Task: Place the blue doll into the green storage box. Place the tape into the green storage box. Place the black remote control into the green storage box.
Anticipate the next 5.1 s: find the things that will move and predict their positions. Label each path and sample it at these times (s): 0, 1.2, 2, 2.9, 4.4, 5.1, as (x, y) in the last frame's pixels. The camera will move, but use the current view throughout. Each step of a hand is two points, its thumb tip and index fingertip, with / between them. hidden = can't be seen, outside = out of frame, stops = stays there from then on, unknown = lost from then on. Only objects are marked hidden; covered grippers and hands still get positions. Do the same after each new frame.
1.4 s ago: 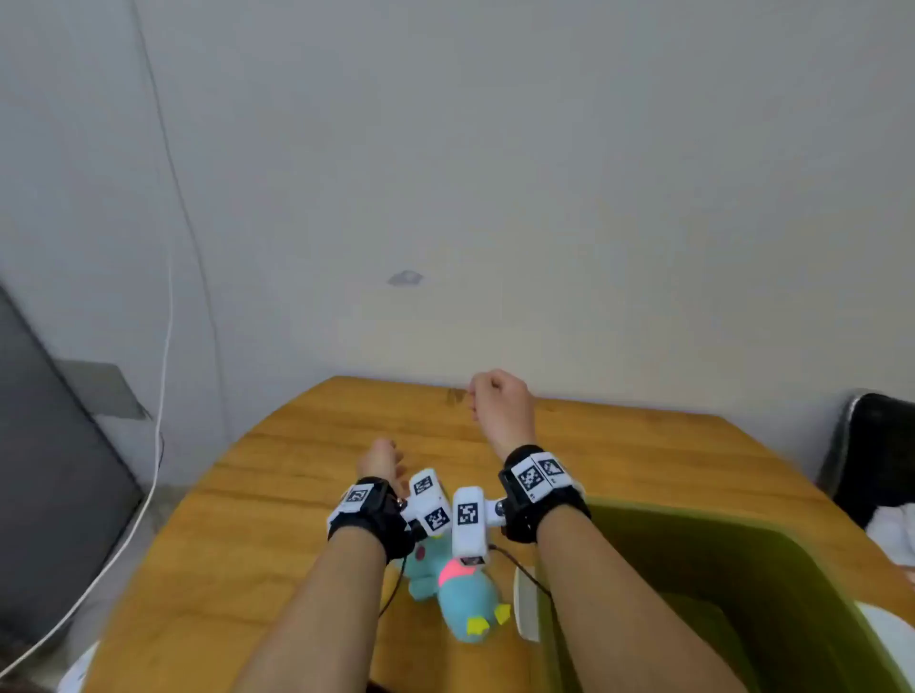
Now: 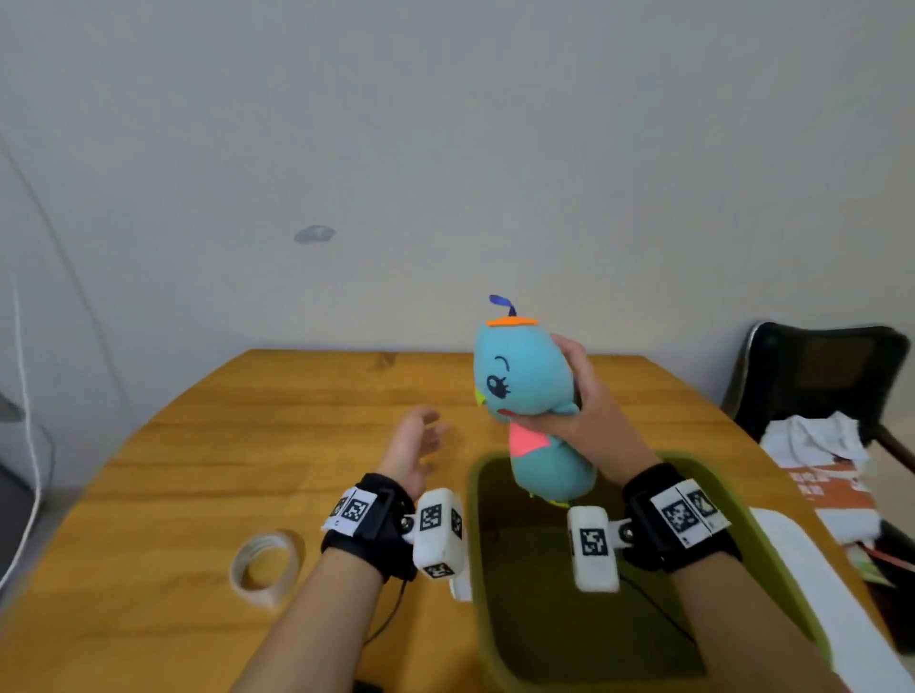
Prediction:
blue plush doll: (532, 410) (531, 561) (546, 567) stops
roll of clear tape: (266, 567) (266, 567) (274, 546) (469, 395) (567, 634) (570, 635)
left hand: (433, 413)/(447, 416) (485, 460)/(489, 461) (309, 546)/(260, 530) (463, 371)/(488, 389) (435, 456)/(449, 448) (319, 653)/(295, 659)
right hand: (516, 423)/(536, 345) (562, 593)/(511, 515) (445, 395)/(434, 405) (456, 398)/(463, 339) (599, 646)/(545, 623) (468, 500)/(460, 488)

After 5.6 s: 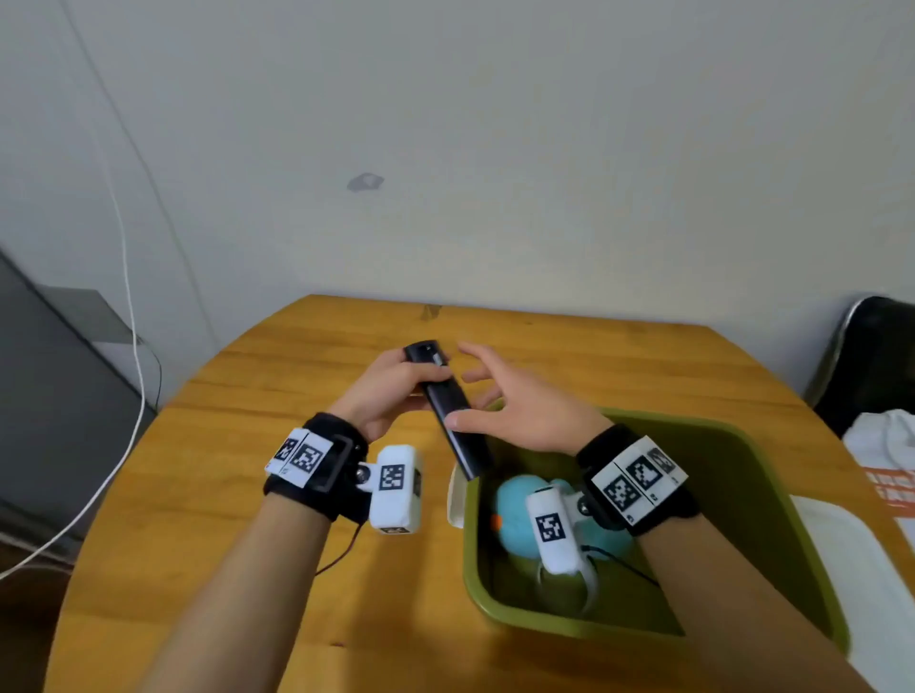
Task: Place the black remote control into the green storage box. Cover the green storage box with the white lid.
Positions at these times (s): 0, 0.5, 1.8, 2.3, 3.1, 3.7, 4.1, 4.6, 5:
black remote control: (449, 409) (645, 400) (646, 533) (645, 537) (654, 570) stops
white plastic lid: (861, 593) (861, 593) (861, 593) (861, 593) (861, 593) (861, 593) (861, 593) (896, 658) outside
left hand: (448, 375)/(453, 361) (517, 347)/(523, 350) (552, 391)/(557, 404) (554, 392)/(554, 404) (637, 398)/(611, 411) (712, 420)/(695, 427) (708, 423)/(690, 427) (709, 423)/(692, 424) (712, 405)/(700, 413)
right hand: (448, 419)/(455, 343) (620, 389)/(632, 383) (629, 568)/(644, 551) (632, 571)/(652, 545) (691, 430)/(706, 447) (819, 430)/(815, 445) (827, 571)/(843, 571) (827, 584)/(848, 592) outside

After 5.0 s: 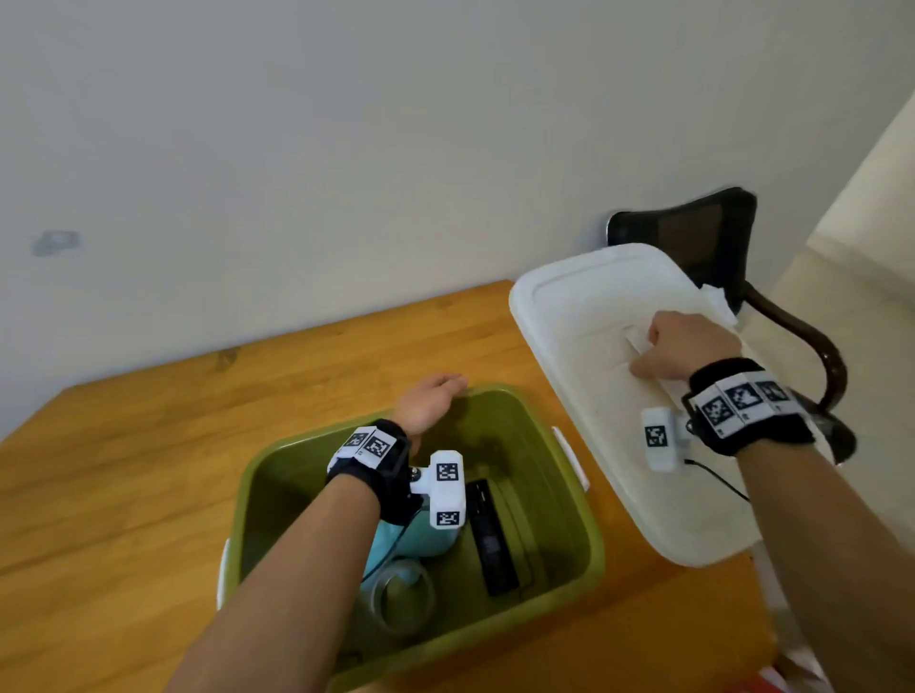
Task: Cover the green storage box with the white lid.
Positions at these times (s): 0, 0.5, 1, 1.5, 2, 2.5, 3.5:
white plastic lid: (661, 393) (435, 429) (324, 562) (366, 570) (372, 568) (391, 547) (353, 566)
left hand: (466, 374)/(469, 380) (244, 338)/(283, 343) (235, 459)/(258, 467) (249, 490)/(275, 513) (272, 528)/(252, 557) (267, 525)/(253, 560) (267, 524)/(259, 556)
right hand: (631, 362)/(653, 346) (475, 378)/(467, 349) (405, 478)/(383, 464) (401, 516)/(378, 498) (402, 520)/(383, 500) (450, 436)/(455, 416) (529, 459)/(551, 465)

